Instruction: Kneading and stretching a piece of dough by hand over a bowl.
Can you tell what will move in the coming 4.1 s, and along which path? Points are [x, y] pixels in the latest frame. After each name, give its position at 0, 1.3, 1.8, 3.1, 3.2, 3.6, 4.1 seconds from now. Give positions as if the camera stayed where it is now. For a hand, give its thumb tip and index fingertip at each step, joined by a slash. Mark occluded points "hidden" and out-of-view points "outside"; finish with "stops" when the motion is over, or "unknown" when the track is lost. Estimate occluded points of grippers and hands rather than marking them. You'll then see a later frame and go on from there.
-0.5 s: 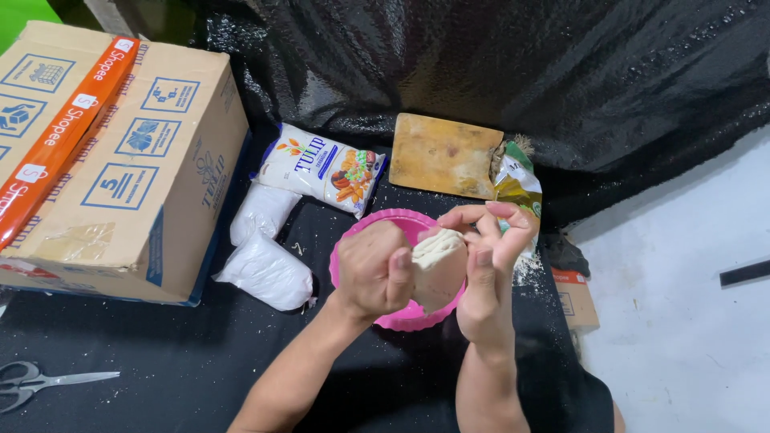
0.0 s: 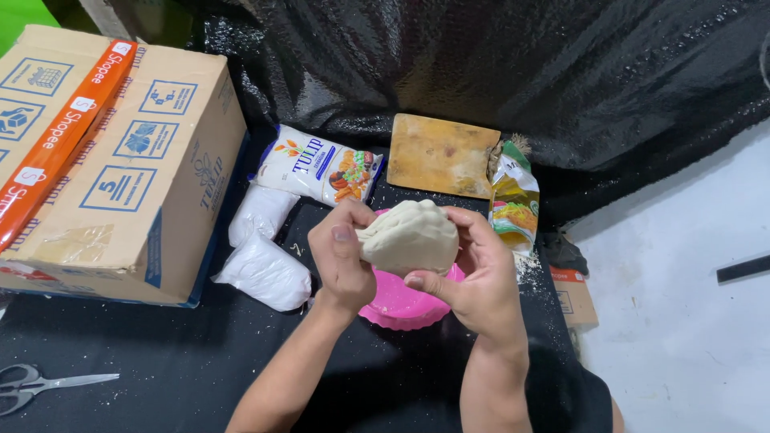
lump of pale dough: [409, 238] [455, 301] [442, 292] [439, 267] [439, 271] [440, 270] [432, 280]
left hand: [334, 222]/[378, 239] [410, 342]/[433, 298] [387, 274]/[405, 287] [436, 270]/[430, 242] [427, 256]/[419, 256] [445, 279]/[433, 254] [398, 261]/[410, 275]
right hand: [407, 279]/[437, 213] [531, 306]/[466, 294] [498, 284]/[462, 291] [462, 252]/[455, 279] [449, 259]/[448, 281] [453, 268]/[447, 280] [480, 270]/[431, 279]

